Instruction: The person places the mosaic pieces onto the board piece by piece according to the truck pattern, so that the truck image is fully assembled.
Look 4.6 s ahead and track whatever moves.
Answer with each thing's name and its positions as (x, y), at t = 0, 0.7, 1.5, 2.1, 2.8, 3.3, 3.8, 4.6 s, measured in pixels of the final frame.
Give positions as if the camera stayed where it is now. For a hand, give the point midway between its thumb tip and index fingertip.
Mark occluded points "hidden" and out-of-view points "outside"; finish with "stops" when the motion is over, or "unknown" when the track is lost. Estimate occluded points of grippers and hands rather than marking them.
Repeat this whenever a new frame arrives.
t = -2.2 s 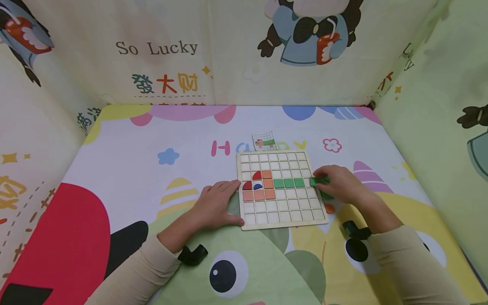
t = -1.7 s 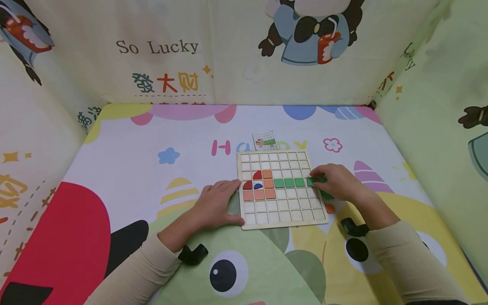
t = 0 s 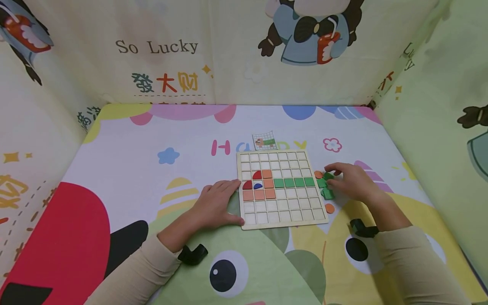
green square tile: (329, 176) (329, 175) (331, 175) (331, 175) (324, 180) (317, 186) (316, 189) (313, 190)
right hand: (328, 176) (328, 177) (332, 177) (334, 176) (328, 182) (322, 188) (320, 191) (317, 193)

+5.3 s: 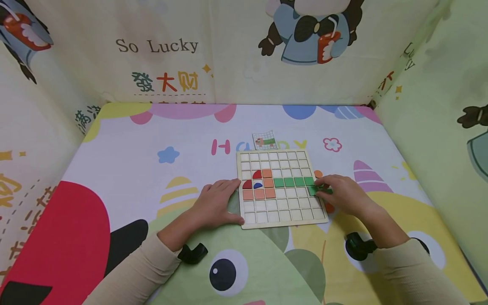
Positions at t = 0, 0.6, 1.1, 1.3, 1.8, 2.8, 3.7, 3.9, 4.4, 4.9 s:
green square tile: (328, 194) (328, 194) (328, 194) (328, 194) (328, 192) (335, 191) (338, 194) (336, 192) (333, 191) (318, 190)
right hand: (318, 192) (316, 192) (326, 185) (329, 186) (332, 192) (334, 194) (339, 197) (338, 196) (336, 194) (322, 193)

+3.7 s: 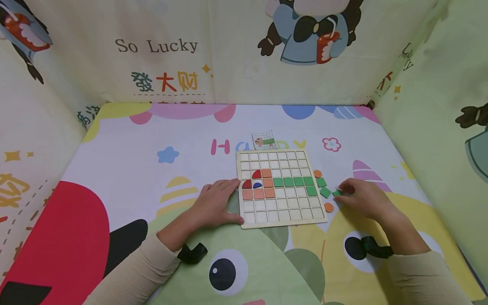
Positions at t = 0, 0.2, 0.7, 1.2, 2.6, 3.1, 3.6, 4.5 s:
green square tile: (337, 193) (335, 192) (332, 190) (317, 190) (302, 191) stops
right hand: (338, 196) (337, 196) (336, 193) (322, 192) (304, 194) stops

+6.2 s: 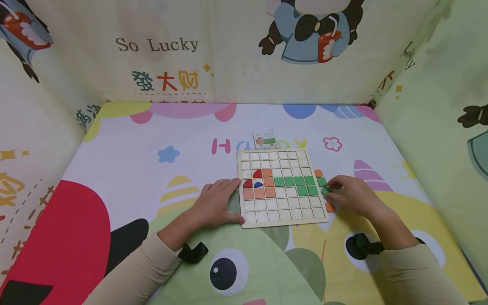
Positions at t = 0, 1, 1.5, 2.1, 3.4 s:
green square tile: (326, 191) (327, 191) (322, 190) (305, 191) (293, 192)
right hand: (328, 193) (330, 195) (326, 193) (310, 194) (295, 195)

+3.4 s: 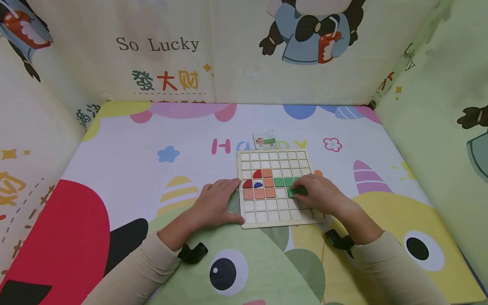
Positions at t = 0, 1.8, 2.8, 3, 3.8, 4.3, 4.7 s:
right hand: (295, 195) (294, 195) (300, 188) (305, 183) (324, 182) stops

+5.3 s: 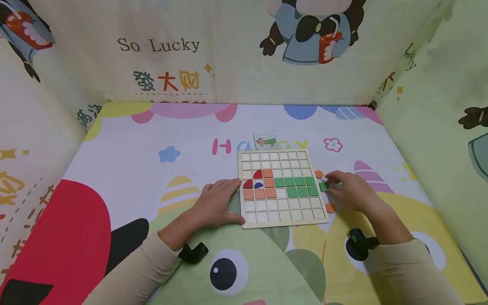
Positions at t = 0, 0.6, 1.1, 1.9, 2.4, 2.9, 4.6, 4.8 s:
green square tile: (324, 186) (321, 186) (308, 189) (295, 190) (288, 192) (284, 192) stops
right hand: (328, 185) (326, 186) (313, 189) (300, 191) (292, 192) (288, 193) (284, 194) (288, 191)

